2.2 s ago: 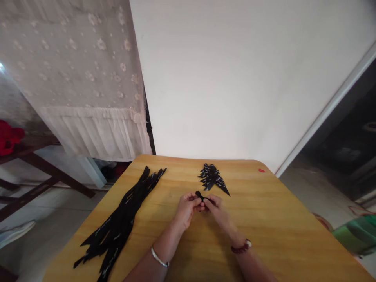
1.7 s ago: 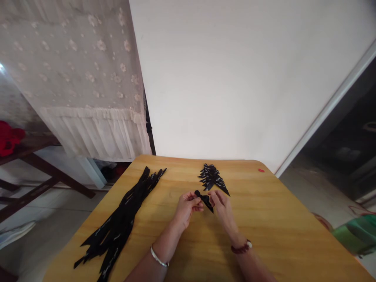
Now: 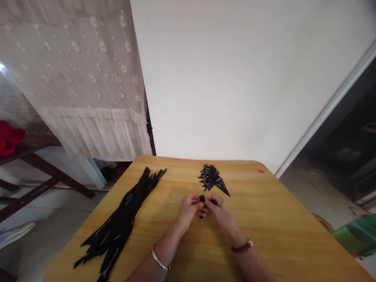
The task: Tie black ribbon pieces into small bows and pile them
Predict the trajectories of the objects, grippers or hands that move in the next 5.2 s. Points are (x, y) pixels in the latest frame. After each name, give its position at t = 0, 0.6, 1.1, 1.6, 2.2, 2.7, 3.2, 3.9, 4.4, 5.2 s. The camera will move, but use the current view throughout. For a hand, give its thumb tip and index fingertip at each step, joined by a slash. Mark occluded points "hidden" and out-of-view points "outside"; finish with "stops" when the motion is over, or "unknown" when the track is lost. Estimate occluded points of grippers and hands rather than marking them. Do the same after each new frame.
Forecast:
left hand: (206, 202)/(202, 201) (205, 200)/(202, 201) (204, 201)/(202, 201) (200, 196)/(199, 203) (198, 198)/(197, 197) (201, 201)/(199, 202) (194, 196)/(190, 198) (197, 192)/(194, 194) (199, 191)/(196, 195) (200, 192)/(199, 193)
right hand: (204, 200)/(206, 204) (208, 197)/(208, 202) (203, 201)/(207, 207) (200, 202)/(203, 207) (202, 199)/(204, 204) (204, 198)/(206, 206) (218, 210)/(217, 216) (215, 185)/(210, 191) (202, 190)/(205, 199) (201, 191)/(202, 197)

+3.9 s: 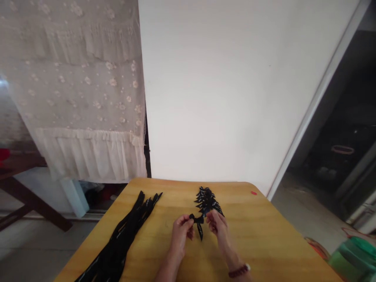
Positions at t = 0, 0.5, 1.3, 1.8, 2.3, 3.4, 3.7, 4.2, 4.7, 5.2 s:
left hand: (195, 218)/(192, 221) (197, 216)/(194, 221) (198, 218)/(196, 220) (197, 218)/(195, 221) (195, 215)/(196, 217) (195, 218)/(194, 221) (195, 217)/(194, 220) (195, 219)/(192, 219) (204, 226)/(203, 228) (204, 226)/(204, 228)
right hand: (212, 210)/(207, 216) (200, 215)/(202, 225) (198, 217)/(199, 224) (199, 220)/(199, 222) (200, 218)/(202, 222) (202, 215)/(202, 224) (197, 222)/(199, 225) (201, 222)/(200, 227) (200, 221)/(201, 225) (201, 218)/(202, 223)

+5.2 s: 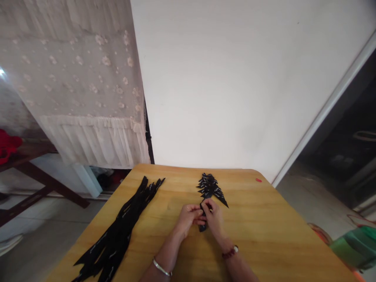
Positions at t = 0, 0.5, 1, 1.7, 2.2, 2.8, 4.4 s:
left hand: (205, 211)/(204, 212) (201, 207)/(201, 207) (205, 212)/(204, 213) (202, 208)/(200, 208) (196, 201)/(196, 207) (199, 205)/(199, 208) (199, 205)/(200, 208)

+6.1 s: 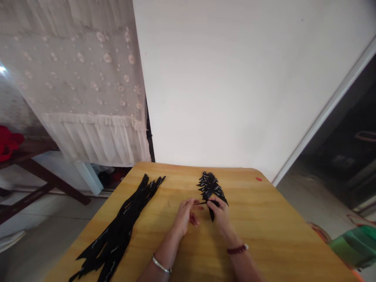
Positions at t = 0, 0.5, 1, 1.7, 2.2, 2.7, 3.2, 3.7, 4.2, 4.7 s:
left hand: (194, 197)/(199, 201) (193, 198)/(193, 199) (202, 208)/(200, 208) (201, 204)/(199, 207) (200, 204)/(199, 203) (204, 210)/(203, 211) (204, 209)/(203, 210) (198, 202)/(198, 199) (200, 203)/(199, 206) (202, 205)/(200, 206)
right hand: (208, 201)/(208, 201) (208, 201)/(209, 201) (207, 199)/(206, 207) (202, 207)/(205, 211) (204, 206)/(207, 210) (203, 207)/(205, 210) (204, 206)/(205, 207) (206, 203)/(206, 204) (207, 199)/(205, 208) (202, 202)/(203, 209)

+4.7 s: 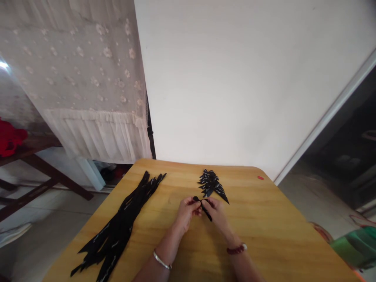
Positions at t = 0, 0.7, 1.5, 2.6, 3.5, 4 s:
black ribbon bow: (202, 203) (199, 202) (204, 211) (203, 206) (204, 205) (205, 200)
left hand: (202, 202)/(200, 203) (198, 200)/(194, 200) (207, 210)/(208, 211) (202, 202)/(202, 203) (200, 200)/(200, 203) (203, 205)/(203, 209)
right hand: (203, 199)/(204, 207) (203, 208)/(202, 210) (203, 204)/(202, 207) (204, 200)/(204, 205) stops

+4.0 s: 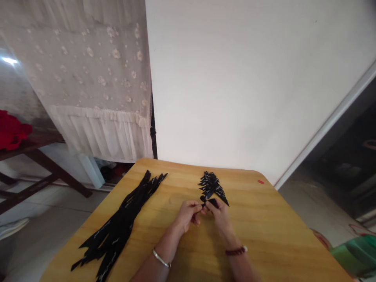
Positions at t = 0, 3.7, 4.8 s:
left hand: (203, 206)/(203, 210) (202, 203)/(200, 201) (195, 194)/(196, 194)
right hand: (206, 201)/(208, 207) (254, 226)/(251, 215) (208, 198)/(208, 201)

